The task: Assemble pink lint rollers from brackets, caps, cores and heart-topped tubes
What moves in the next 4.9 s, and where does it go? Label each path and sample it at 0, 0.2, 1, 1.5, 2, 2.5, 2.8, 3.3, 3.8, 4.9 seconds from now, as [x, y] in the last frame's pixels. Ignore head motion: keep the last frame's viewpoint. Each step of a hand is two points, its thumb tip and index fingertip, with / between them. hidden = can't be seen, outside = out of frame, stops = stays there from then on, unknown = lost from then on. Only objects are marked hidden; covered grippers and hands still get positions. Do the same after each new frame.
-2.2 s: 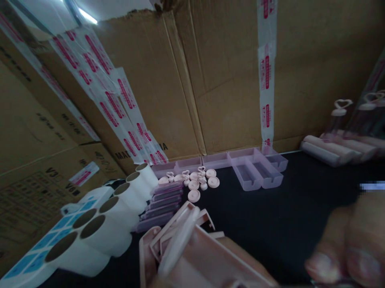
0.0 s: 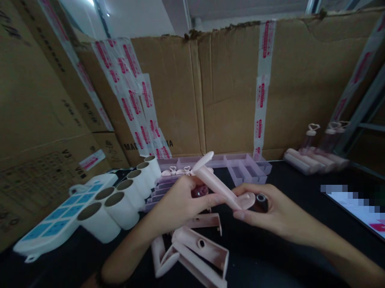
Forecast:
pink roller bracket: [220, 187] [235, 197] [227, 224] [236, 216] stops
clear purple handle tube: [200, 190] [182, 172] [154, 161] [163, 161] [196, 168] [197, 175] [183, 166] [158, 166] [165, 169] [169, 173]
pink heart cap: hidden hidden hidden [189, 163] [224, 166] [206, 172] [190, 163] [168, 162] [181, 165] [184, 171]
left hand: [224, 197]/[220, 195] [199, 174]/[201, 168] [161, 156]/[167, 150] [149, 153]/[152, 150] [186, 174]/[180, 170] [196, 183]/[202, 172] [191, 174]/[186, 171] [176, 169]/[170, 196] [163, 172]/[168, 170] [169, 184]/[176, 182]
right hand: [233, 212]/[231, 208] [243, 214]/[249, 221] [251, 258]/[233, 229] [255, 208]/[255, 203] [255, 190]/[251, 186] [207, 156]/[206, 177] [186, 150]/[189, 172] [177, 138]/[181, 162] [181, 165]/[186, 167] [182, 178]/[185, 176]

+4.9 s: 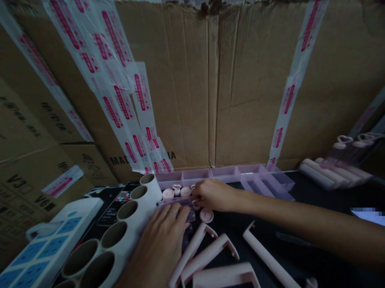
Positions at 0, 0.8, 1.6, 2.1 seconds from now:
pink heart cap: [196, 194] [212, 188] hidden hidden
left hand: [181, 221]/[189, 214] [174, 218]/[183, 207] [177, 215]/[182, 204] [189, 209]/[193, 197]
right hand: [195, 205]/[198, 201] [210, 192]/[210, 187] [343, 228]/[330, 217] [350, 257]/[333, 246]

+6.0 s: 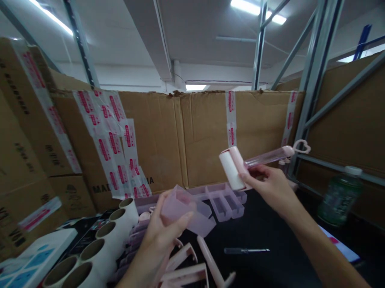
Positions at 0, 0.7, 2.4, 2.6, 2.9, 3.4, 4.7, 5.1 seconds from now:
clear-handled screwdriver: [245, 250] [245, 250] [245, 250] [245, 250] [245, 250] [245, 250] [234, 246] [235, 196]
translucent purple roller cover: [188, 212] [279, 222] [259, 186] [251, 187] [250, 187] [246, 186] [246, 196] [246, 196]
pink roller bracket: [241, 166] [293, 173] [176, 165] [175, 166] [173, 165] [175, 168] [179, 201] [192, 205]
heart-topped clear purple tube: [274, 155] [344, 165] [155, 133] [155, 135] [152, 134] [157, 138] [153, 184] [160, 192]
white lint roll: [231, 170] [280, 176] [177, 182] [176, 183] [173, 181] [175, 183] [189, 207] [205, 209]
left hand: [191, 211]/[181, 194] [282, 235]/[268, 213] [171, 145]/[172, 154] [169, 147]/[170, 155] [167, 146]/[168, 154] [172, 148]/[170, 156] [173, 187]/[174, 191] [180, 193]/[183, 194]
right hand: [242, 175]/[242, 174] [296, 182]/[293, 178] [262, 189]/[264, 187] [250, 187]/[252, 185] [249, 191]/[252, 191] [247, 192]/[249, 192] [242, 247]/[239, 245] [213, 204]/[214, 196]

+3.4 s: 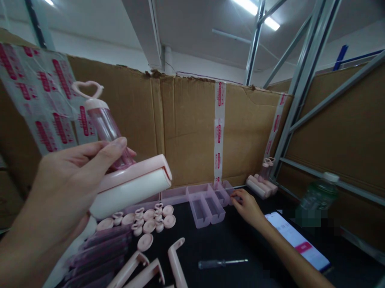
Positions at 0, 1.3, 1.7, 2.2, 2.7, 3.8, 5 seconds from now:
clear-handled screwdriver: [222, 262] [209, 266] [215, 212] [211, 223] [196, 270] outside outside
translucent purple roller cover: [229, 191] [228, 201] stops
pink roller bracket: [134, 172] [137, 218] [155, 226] [168, 243] [147, 268] [153, 261] [147, 266]
heart-topped clear purple tube: [105, 126] [97, 195] [105, 208] [88, 241] outside outside outside
white lint roll: [131, 194] [151, 227] [172, 232] [184, 252] [168, 276] [167, 265] [164, 268]
left hand: [130, 143]/[130, 154] [128, 199]/[134, 202] [134, 212]/[144, 209] [142, 262]/[144, 239] [157, 286]/[147, 272] [166, 272]/[132, 277] [160, 266]/outside
right hand: [230, 197]/[231, 196] [219, 267]/[215, 265] [183, 227]/[189, 208] [171, 246]/[179, 231] [177, 254]/[166, 251] outside outside

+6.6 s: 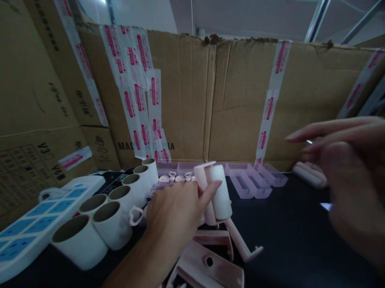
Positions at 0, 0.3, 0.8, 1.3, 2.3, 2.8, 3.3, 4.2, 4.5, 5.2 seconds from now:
clear-handled screwdriver: [313, 144] [255, 187] [271, 171] hidden hidden hidden hidden hidden [281, 215] [281, 215]
pink roller bracket: [205, 194] [213, 200] [210, 193] [210, 175] [220, 180] [220, 181] [278, 229] [348, 238] [346, 259] [289, 250]
heart-topped clear purple tube: [145, 214] [150, 208] [146, 211] hidden hidden hidden hidden [300, 214] stops
white lint roll: [220, 193] [235, 201] [257, 184] [265, 226] [264, 224] [264, 224] [264, 224] [269, 222] [265, 218] [220, 195]
left hand: [214, 183]/[192, 205] [223, 185]/[206, 206] [216, 177]/[199, 206] [214, 177]/[206, 187] [231, 189]/[227, 186] [230, 191]/[229, 185] [287, 235]/[305, 229] [275, 233]/[295, 231] [270, 224]/[285, 224] [228, 215]/[240, 189]
right hand: [316, 153]/[298, 159] [235, 194]/[230, 154] [254, 166]/[258, 163] [248, 220]/[252, 206] [272, 212]/[263, 206] [275, 212]/[267, 207] [331, 232]/[310, 198] [373, 243]/[353, 234] [369, 258]/[343, 247] [276, 218]/[263, 188]

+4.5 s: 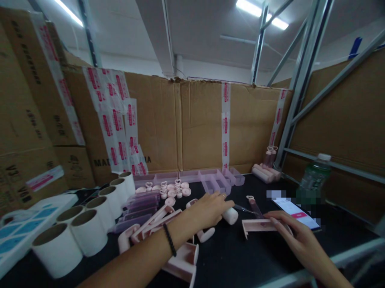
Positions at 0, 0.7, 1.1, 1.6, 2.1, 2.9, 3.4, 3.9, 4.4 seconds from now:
pink roller bracket: [265, 226] [234, 229] stops
white lint roll: [227, 213] [189, 198] [181, 204] [184, 222] [182, 214] [164, 191] [164, 192] [163, 191] [155, 186]
round pink end cap: hidden hidden hidden [191, 202] [188, 195] [191, 197] [188, 200] [186, 200] hidden
left hand: [221, 212]/[230, 210] [185, 207]/[194, 188] [173, 208]/[181, 188] [175, 215]/[183, 196] [176, 209]/[182, 193] [161, 190]/[160, 177] [162, 190]/[162, 179] [162, 188]/[161, 178] [146, 174]/[151, 173]
right hand: [273, 221]/[265, 219] [206, 199]/[198, 182] [186, 197]/[179, 186] [192, 208]/[183, 196] [187, 194]/[182, 190] [189, 192]/[192, 192] [196, 199]/[190, 203] [197, 199]/[185, 204] [170, 193]/[164, 184]

